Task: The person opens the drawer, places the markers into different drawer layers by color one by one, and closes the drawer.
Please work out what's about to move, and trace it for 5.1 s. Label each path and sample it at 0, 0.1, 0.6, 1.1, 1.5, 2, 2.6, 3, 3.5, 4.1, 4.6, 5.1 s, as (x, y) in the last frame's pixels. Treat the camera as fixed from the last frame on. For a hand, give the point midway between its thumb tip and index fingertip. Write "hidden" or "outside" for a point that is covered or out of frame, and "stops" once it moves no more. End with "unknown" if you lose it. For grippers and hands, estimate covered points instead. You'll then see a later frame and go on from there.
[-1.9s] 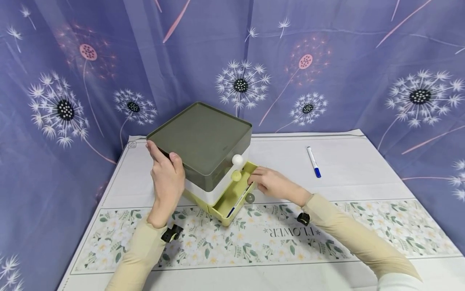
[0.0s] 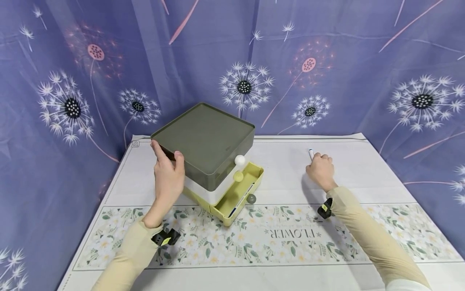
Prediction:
white marker with blue cap: (313, 158) (313, 158) (313, 162) (309, 162) (302, 161) (294, 161) (288, 160) (284, 161) (278, 167) (271, 171) (261, 176) (253, 181)
right hand: (317, 163) (318, 165) (320, 171) (316, 173) (311, 169) (305, 168) (300, 167) (295, 168) (289, 171) (280, 173) (272, 172) (263, 172)

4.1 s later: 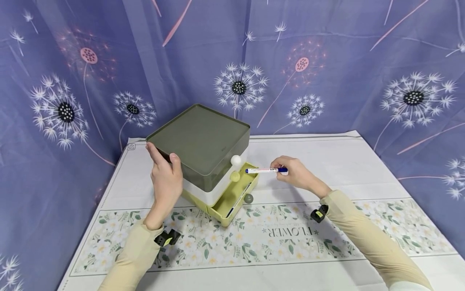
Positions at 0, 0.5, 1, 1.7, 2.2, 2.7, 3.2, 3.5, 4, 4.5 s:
white marker with blue cap: (267, 171) (257, 175) (249, 181) (242, 190) (238, 178) stops
right hand: (276, 172) (268, 171) (259, 172) (253, 180) (255, 180) (259, 179) (256, 191) (252, 196) (250, 200) (249, 199)

